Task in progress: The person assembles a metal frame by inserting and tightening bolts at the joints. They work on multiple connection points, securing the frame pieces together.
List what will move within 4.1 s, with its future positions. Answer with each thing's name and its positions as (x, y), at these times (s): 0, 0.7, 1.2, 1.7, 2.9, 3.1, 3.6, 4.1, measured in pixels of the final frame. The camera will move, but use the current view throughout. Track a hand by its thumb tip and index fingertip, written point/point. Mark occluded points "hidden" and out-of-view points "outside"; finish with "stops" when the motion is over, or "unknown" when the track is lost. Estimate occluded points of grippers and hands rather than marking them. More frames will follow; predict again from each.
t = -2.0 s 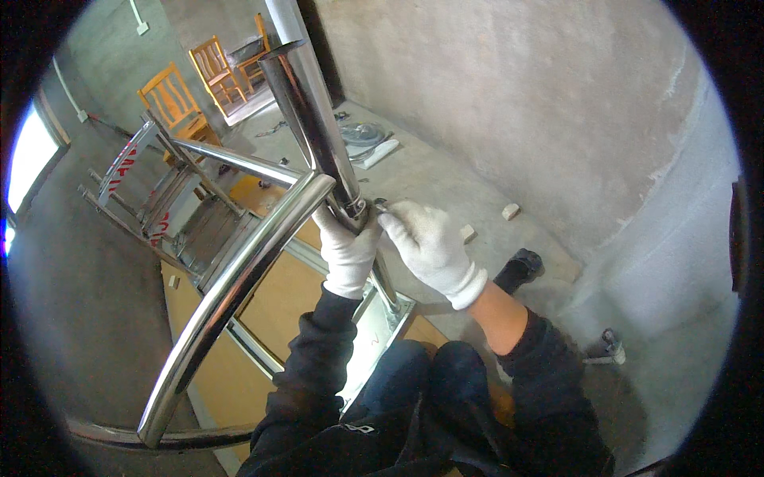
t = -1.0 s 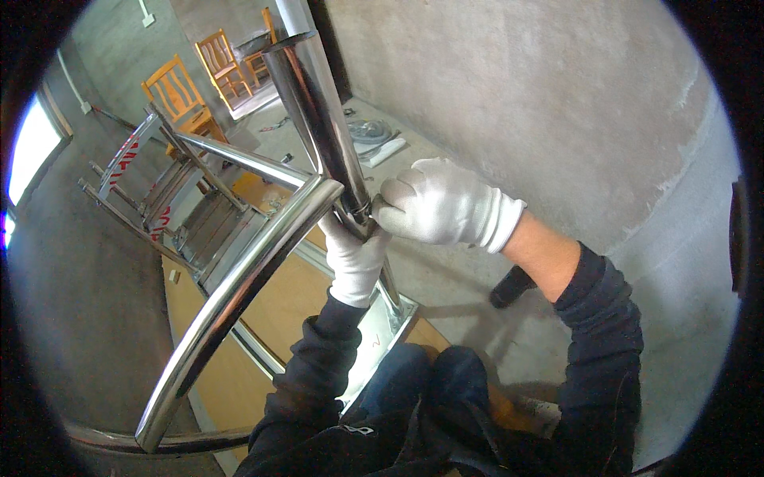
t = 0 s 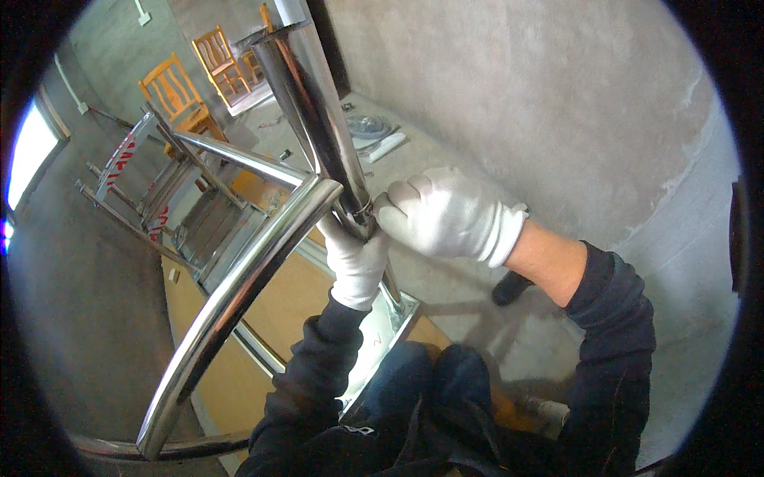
small metal wrench: (372, 207) (444, 225) (418, 310) (410, 312) (407, 317) (404, 314) (410, 304) (407, 304)
left hand: (380, 222)/(313, 188) (384, 265)/(338, 231) (396, 326)/(395, 304) (396, 326)/(395, 304) (394, 319)/(393, 305) (395, 317)/(393, 306) (392, 314)/(393, 308) (393, 329)/(390, 309)
right hand: (397, 220)/(394, 209) (443, 238)/(431, 241) (418, 311)/(421, 312) (413, 315)/(414, 317) (401, 320)/(402, 316) (408, 318)/(409, 313) (418, 306)/(417, 306) (418, 308)/(415, 307)

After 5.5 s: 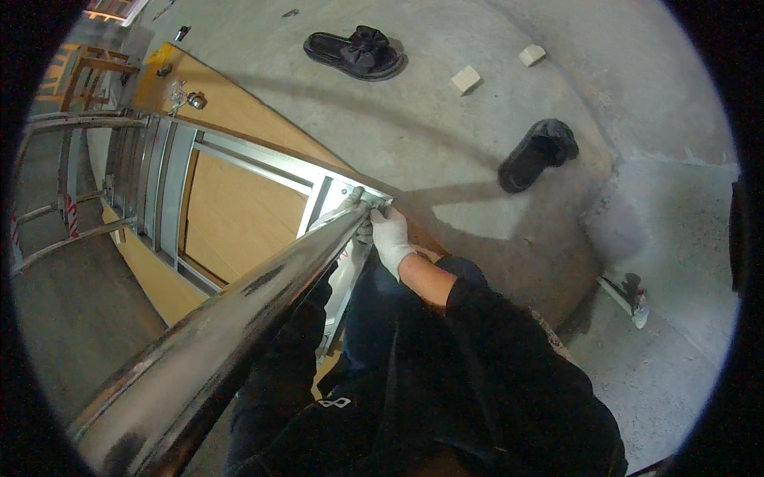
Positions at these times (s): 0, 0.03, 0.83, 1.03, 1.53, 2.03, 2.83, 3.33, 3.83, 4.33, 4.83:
small metal wrench: (381, 209) (383, 209) (380, 198) (370, 198) (367, 198) (364, 194) (359, 195) (363, 197) (376, 205) (383, 199) (370, 198)
left hand: (357, 195)/(369, 205) (356, 197)/(368, 203) (364, 228)/(357, 192) (356, 229)/(351, 191) (358, 224)/(355, 191) (357, 222)/(351, 188) (358, 219)/(352, 189) (359, 216)/(354, 188) (357, 209)/(355, 190) (364, 219)/(359, 191) (354, 223)/(351, 193)
right hand: (369, 208)/(365, 210) (368, 208)/(364, 210) (387, 203)/(384, 203) (382, 202)/(380, 201) (382, 199)/(383, 196) (379, 203)/(381, 199) (371, 206)/(377, 202) (377, 207)/(379, 205) (365, 205)/(362, 209) (386, 201)/(384, 198) (379, 200)/(379, 200)

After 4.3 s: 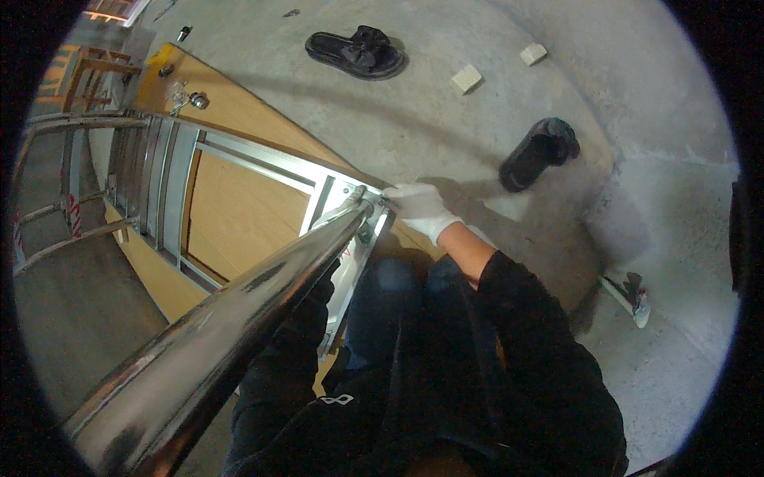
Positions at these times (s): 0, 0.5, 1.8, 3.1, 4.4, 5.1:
small metal wrench: (383, 199) (371, 198) (365, 199) (365, 197) (388, 195) (370, 197)

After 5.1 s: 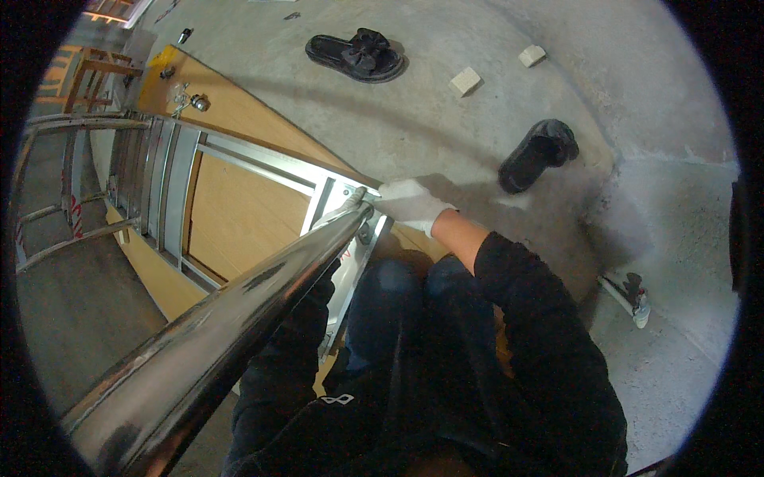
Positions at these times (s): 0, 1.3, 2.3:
left hand: (364, 226)/(359, 189) (360, 207)/(359, 191) (351, 219)/(334, 197)
right hand: (384, 206)/(386, 204) (370, 204)/(369, 207) (348, 193)/(346, 193)

